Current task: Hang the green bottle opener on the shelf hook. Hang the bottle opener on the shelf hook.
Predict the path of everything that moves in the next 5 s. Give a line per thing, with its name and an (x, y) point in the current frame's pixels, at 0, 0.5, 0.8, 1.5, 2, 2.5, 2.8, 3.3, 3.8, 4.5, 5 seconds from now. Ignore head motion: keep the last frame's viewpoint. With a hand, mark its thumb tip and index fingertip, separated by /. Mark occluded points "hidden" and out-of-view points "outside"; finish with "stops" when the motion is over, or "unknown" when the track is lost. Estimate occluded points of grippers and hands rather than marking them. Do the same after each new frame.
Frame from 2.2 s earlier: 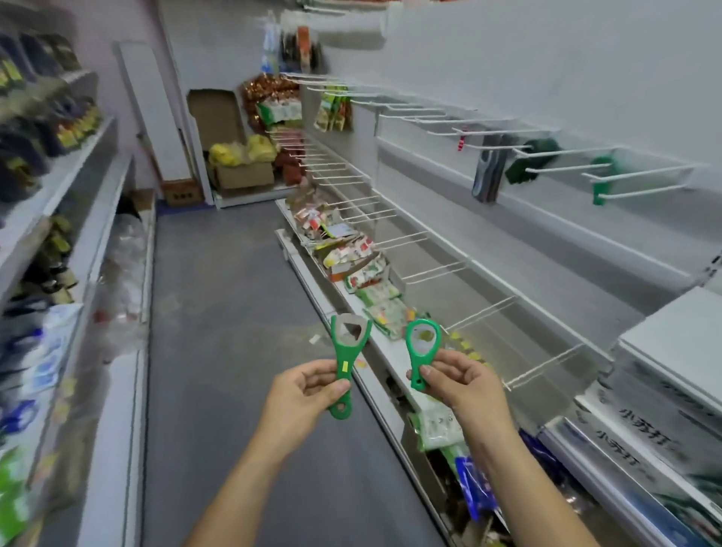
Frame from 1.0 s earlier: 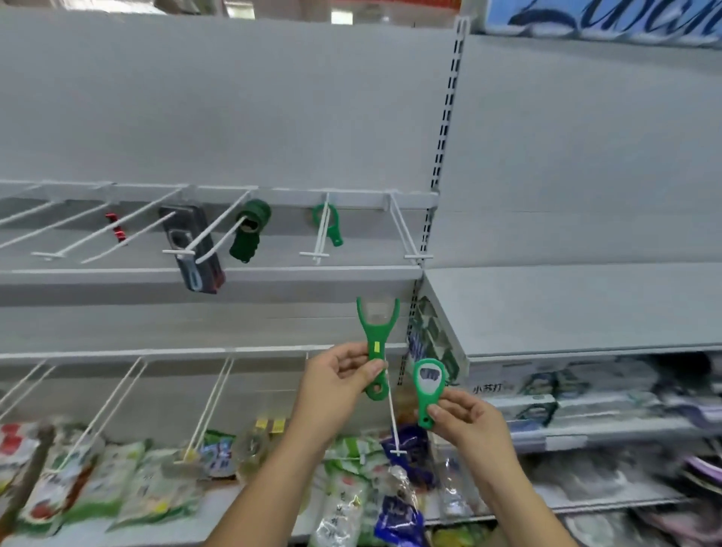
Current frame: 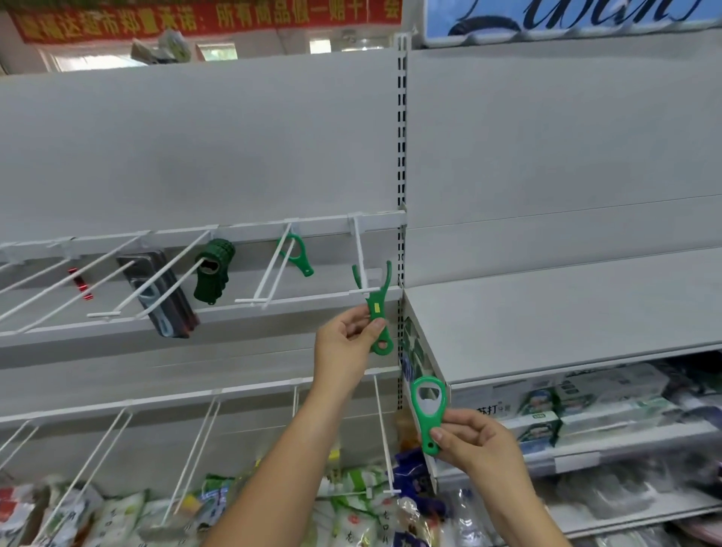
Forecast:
green Y-shaped bottle opener with yellow sticker: (377, 306) (365, 267) (366, 259) (357, 256) (357, 256) (357, 256) (357, 256) (357, 256) (357, 256) (357, 256) hidden
bright green teardrop bottle opener: (429, 414) (451, 413) (456, 409) (353, 380) (291, 375) (280, 331) (283, 311) (296, 260) (301, 257) (301, 257) hidden
left hand: (381, 326)/(377, 310) (367, 285)/(367, 275) (369, 277)/(367, 269) (292, 395)/(285, 376) (229, 485)/(225, 460) (218, 505)/(213, 471) (216, 504)/(210, 470) (201, 517)/(194, 479) (188, 516)/(189, 483) outside/(632, 534) outside
right hand: (433, 440)/(438, 421) (456, 443)/(458, 425) (461, 438)/(464, 418) (354, 400)/(358, 379) (289, 397)/(293, 375) (275, 351)/(278, 330) (281, 328)/(287, 318) (298, 273)/(299, 274) (297, 317)/(297, 318) outside outside

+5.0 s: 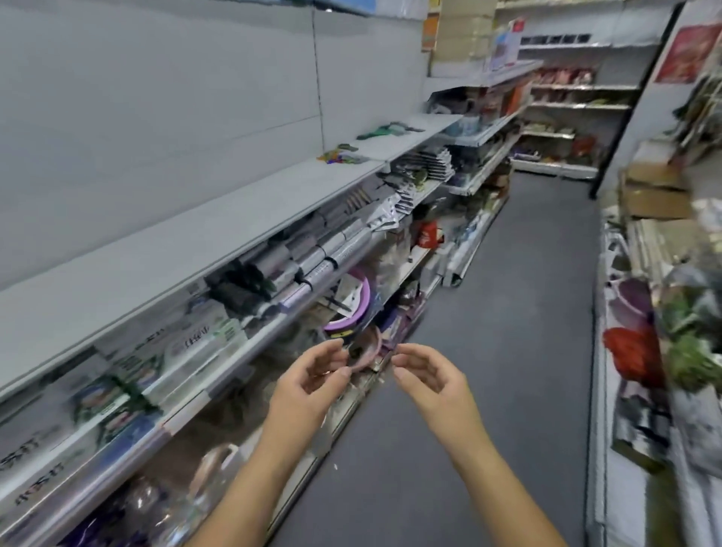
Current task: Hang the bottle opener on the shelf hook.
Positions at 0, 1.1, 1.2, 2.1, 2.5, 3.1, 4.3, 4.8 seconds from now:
light blue bottle opener in gray package: (349, 158) (349, 158) (349, 158) (349, 158) (348, 157) (356, 157) (363, 147) (349, 181)
dark green round-headed bottle opener: (347, 147) (347, 147) (347, 147) (347, 147) (349, 147) (354, 148) (363, 128) (341, 162)
left hand: (348, 376)/(346, 347) (400, 161)/(396, 154) (396, 152)/(392, 144) (354, 147)/(344, 144) (359, 150)/(342, 152) (364, 150)/(340, 138) (371, 136)/(355, 139) (362, 173)/(347, 175)
right hand: (395, 374)/(397, 354) (419, 163)/(417, 156) (418, 152)/(416, 146) (368, 131)/(363, 129) (351, 145)/(352, 145) (363, 146)/(354, 142) (371, 128)/(368, 131) (355, 163)/(346, 160)

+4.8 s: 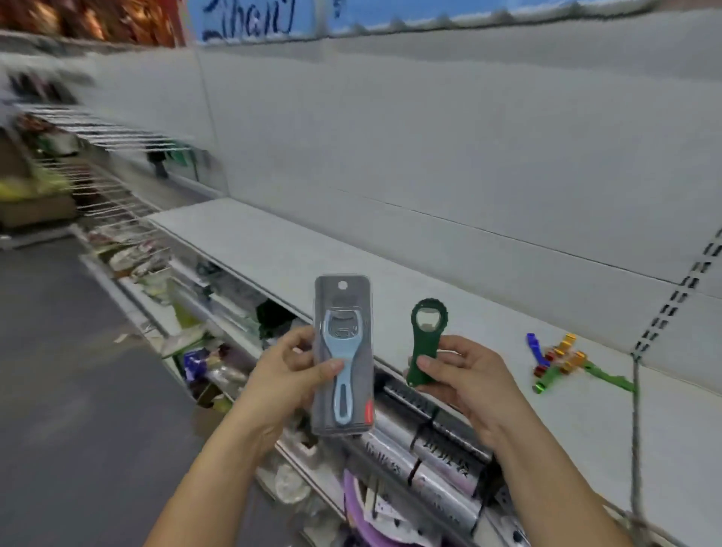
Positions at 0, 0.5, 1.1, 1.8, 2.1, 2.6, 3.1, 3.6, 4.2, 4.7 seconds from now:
light blue bottle opener in gray package: (343, 354) (57, 386) outside outside outside (9, 179) (66, 177) (79, 170) (80, 162) (101, 162)
dark green round-headed bottle opener: (425, 342) (140, 348) (50, 273) outside outside (39, 171) (82, 184) (87, 172) (77, 158) (83, 157)
left hand: (340, 366)/(329, 338) (43, 399)/(31, 379) outside outside outside (5, 180)/(1, 176) (56, 176)/(62, 171) (66, 170)/(70, 164) (64, 158)/(74, 157) (87, 158)/(91, 155)
right hand: (419, 363)/(423, 345) (135, 366)/(136, 354) (50, 282)/(57, 277) outside outside/(0, 198) (41, 174)/(43, 167) (77, 184)/(84, 182) (75, 174)/(86, 174) (66, 159)/(77, 157) (74, 159)/(81, 155)

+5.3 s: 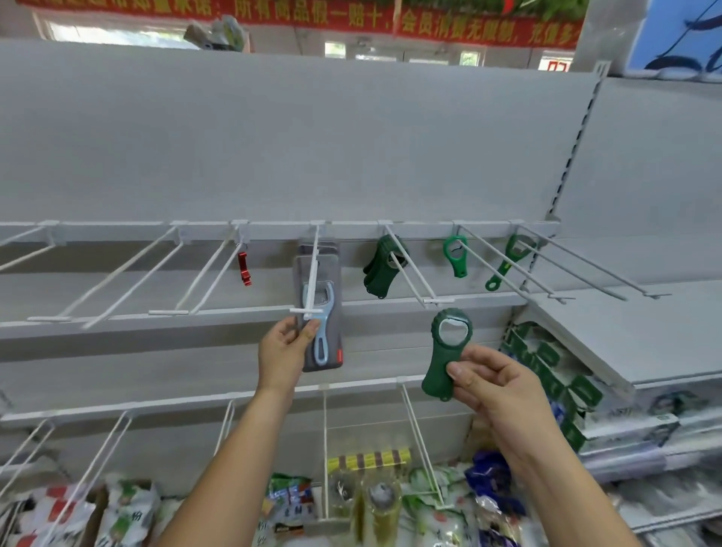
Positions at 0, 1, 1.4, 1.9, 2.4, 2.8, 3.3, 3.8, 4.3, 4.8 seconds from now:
light blue bottle opener in gray package: (319, 312) (320, 290) (320, 290) (320, 290) (320, 290) (320, 290) hidden hidden hidden hidden
dark green round-headed bottle opener: (446, 353) (414, 336) (414, 329) (393, 283) (388, 271) (388, 271) hidden hidden hidden hidden
left hand: (317, 322)/(315, 317) (273, 372)/(267, 359) (273, 389)/(276, 373) (288, 409)/(288, 389) (284, 417)/(285, 394) (436, 426)/(435, 400) outside outside outside outside
right hand: (452, 372)/(454, 353) (418, 352)/(420, 338) (420, 344)/(421, 335) (393, 295)/(396, 292) (389, 303)/(390, 306) (482, 428)/(487, 405) outside outside outside outside

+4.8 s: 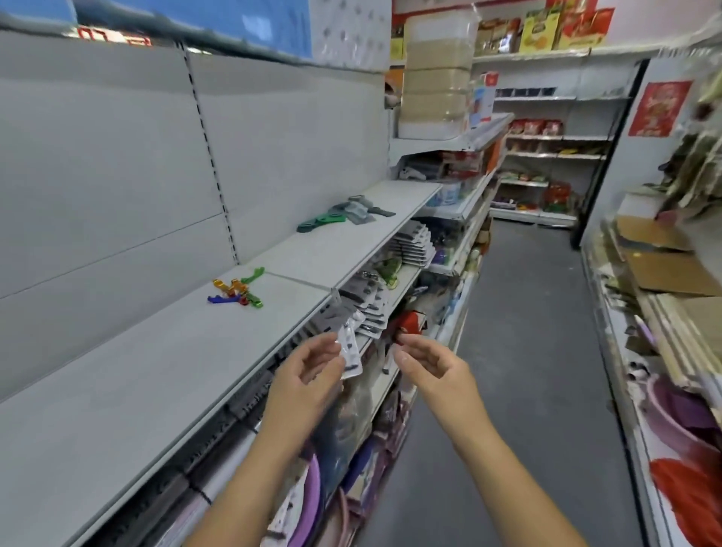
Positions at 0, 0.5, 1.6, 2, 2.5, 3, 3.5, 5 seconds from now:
light blue bottle opener in gray package: (358, 213) (358, 213) (365, 209) (366, 219) (360, 228) (354, 299) outside hidden
dark green round-headed bottle opener: (381, 212) (381, 212) (385, 207) (386, 204) (380, 199) (362, 249) (378, 476) hidden
left hand: (342, 361)/(341, 338) (357, 246)/(353, 236) (381, 209)/(356, 208) (377, 224)/(353, 214) (368, 222)/(356, 224) (378, 289)/(365, 293) outside unknown
right hand: (397, 354)/(398, 338) (395, 247)/(394, 240) (381, 211)/(382, 209) (387, 211)/(380, 207) (376, 203)/(374, 204) (366, 252)/(357, 248) (394, 464)/(380, 473) unknown

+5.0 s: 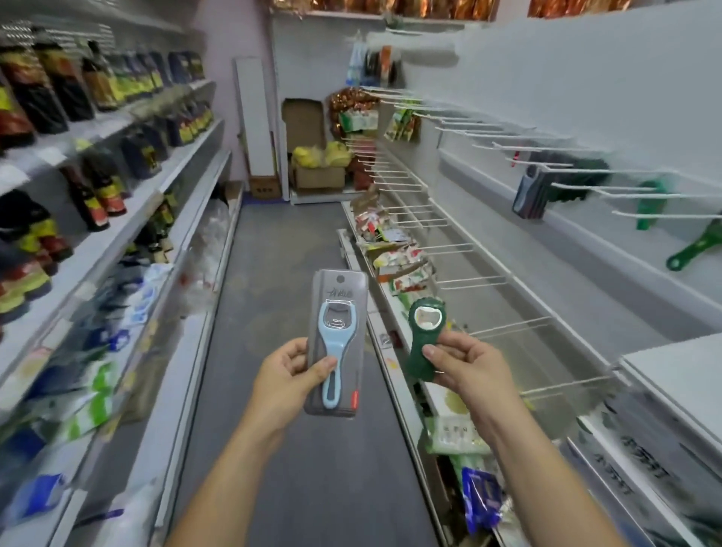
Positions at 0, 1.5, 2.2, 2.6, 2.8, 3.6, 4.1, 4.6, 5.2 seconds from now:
light blue bottle opener in gray package: (335, 343) (433, 174) (436, 161) (447, 162) (459, 164) (508, 168) stops
dark green round-headed bottle opener: (423, 339) (470, 211) (480, 212) (484, 205) (488, 200) (510, 187) (505, 187) (492, 182) (521, 183)
left hand: (334, 361)/(327, 347) (432, 201)/(437, 195) (438, 187)/(445, 182) (452, 186)/(459, 179) (463, 188)/(470, 181) (514, 186)/(514, 189) (489, 191)/(494, 187) (464, 199)/(469, 194) (452, 207)/(459, 202)
right hand: (427, 355)/(428, 340) (464, 216)/(470, 213) (474, 218)/(481, 213) (477, 210)/(487, 206) (480, 205)/(491, 202) (502, 194)/(511, 186) (496, 193)/(505, 187) (484, 187)/(497, 182) (513, 188)/(517, 190)

